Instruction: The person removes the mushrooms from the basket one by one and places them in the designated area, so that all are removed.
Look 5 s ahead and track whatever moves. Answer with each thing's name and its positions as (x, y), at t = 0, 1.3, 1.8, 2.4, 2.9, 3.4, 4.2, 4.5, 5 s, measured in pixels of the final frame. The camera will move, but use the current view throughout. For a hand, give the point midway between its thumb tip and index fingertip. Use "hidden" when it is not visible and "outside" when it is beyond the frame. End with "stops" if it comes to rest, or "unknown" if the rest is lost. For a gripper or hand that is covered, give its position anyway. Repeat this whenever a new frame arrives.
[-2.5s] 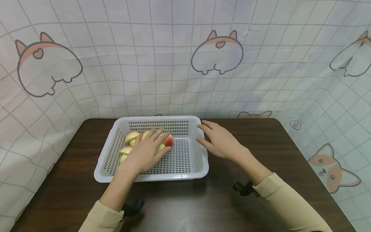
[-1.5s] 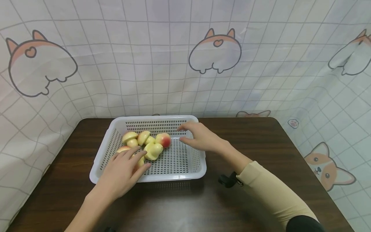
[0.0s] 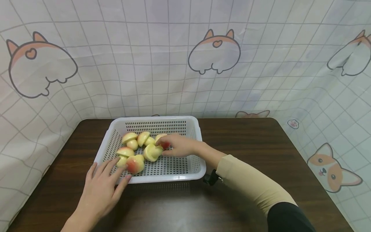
yellow toy mushroom with red-tipped cap: (152, 153) (166, 159) (167, 158) (180, 145) (200, 138) (220, 138) (223, 146) (220, 144) (217, 144)
left hand: (132, 169) (110, 144) stops
right hand: (160, 149) (163, 156) (163, 156) (175, 143) (196, 134) (216, 134) (218, 140) (215, 138) (213, 139)

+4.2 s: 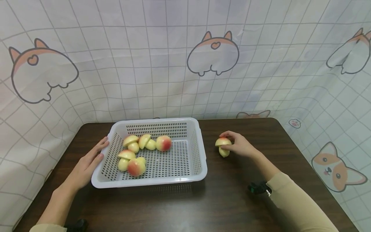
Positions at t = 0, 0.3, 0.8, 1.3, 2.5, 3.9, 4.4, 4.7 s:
yellow toy mushroom with red-tipped cap: (163, 143) (163, 143) (163, 143) (163, 143) (163, 143) (163, 143) (164, 151) (164, 153)
right hand: (218, 141) (216, 139) (214, 140) (214, 139) (210, 118) (165, 141) (167, 141) (167, 143)

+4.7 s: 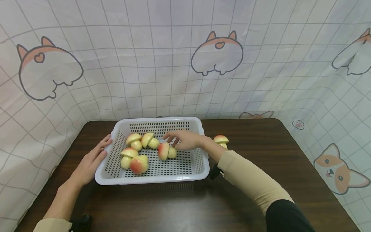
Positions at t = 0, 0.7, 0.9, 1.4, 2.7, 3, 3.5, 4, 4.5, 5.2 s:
yellow toy mushroom with red-tipped cap: (166, 151) (169, 155) (171, 154) (171, 153) (199, 134) (211, 135) (226, 137) (237, 139) (240, 144) (238, 143)
right hand: (170, 142) (167, 152) (167, 151) (167, 150) (196, 131) (207, 132) (222, 134) (234, 135) stops

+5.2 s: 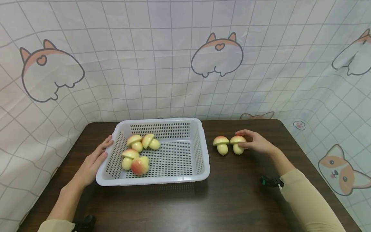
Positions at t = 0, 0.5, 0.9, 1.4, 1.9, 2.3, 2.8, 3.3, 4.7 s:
right hand: (234, 139) (235, 139) (236, 139) (236, 139) (235, 139) (236, 138) (237, 129) (217, 116) (151, 139)

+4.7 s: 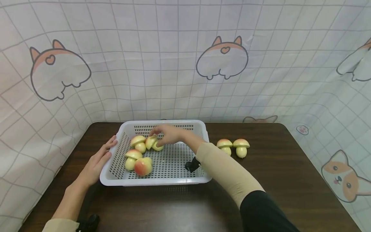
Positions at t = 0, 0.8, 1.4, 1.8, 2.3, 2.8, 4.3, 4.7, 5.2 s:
yellow toy mushroom with red-tipped cap: (153, 143) (159, 148) (160, 149) (160, 145) (164, 141) (178, 139) (243, 136) (254, 140) (263, 144)
right hand: (154, 140) (156, 146) (157, 146) (157, 142) (160, 139) (174, 136) (239, 132) (250, 135) (257, 139)

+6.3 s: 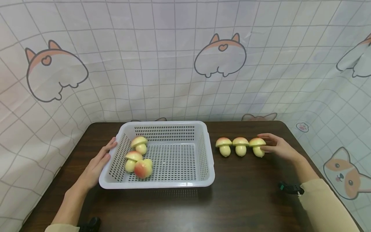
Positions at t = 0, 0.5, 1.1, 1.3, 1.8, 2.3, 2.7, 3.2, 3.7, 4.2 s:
right hand: (255, 140) (256, 141) (258, 128) (249, 122) (214, 121) (181, 136) (168, 153) (163, 165) (157, 157) (147, 158)

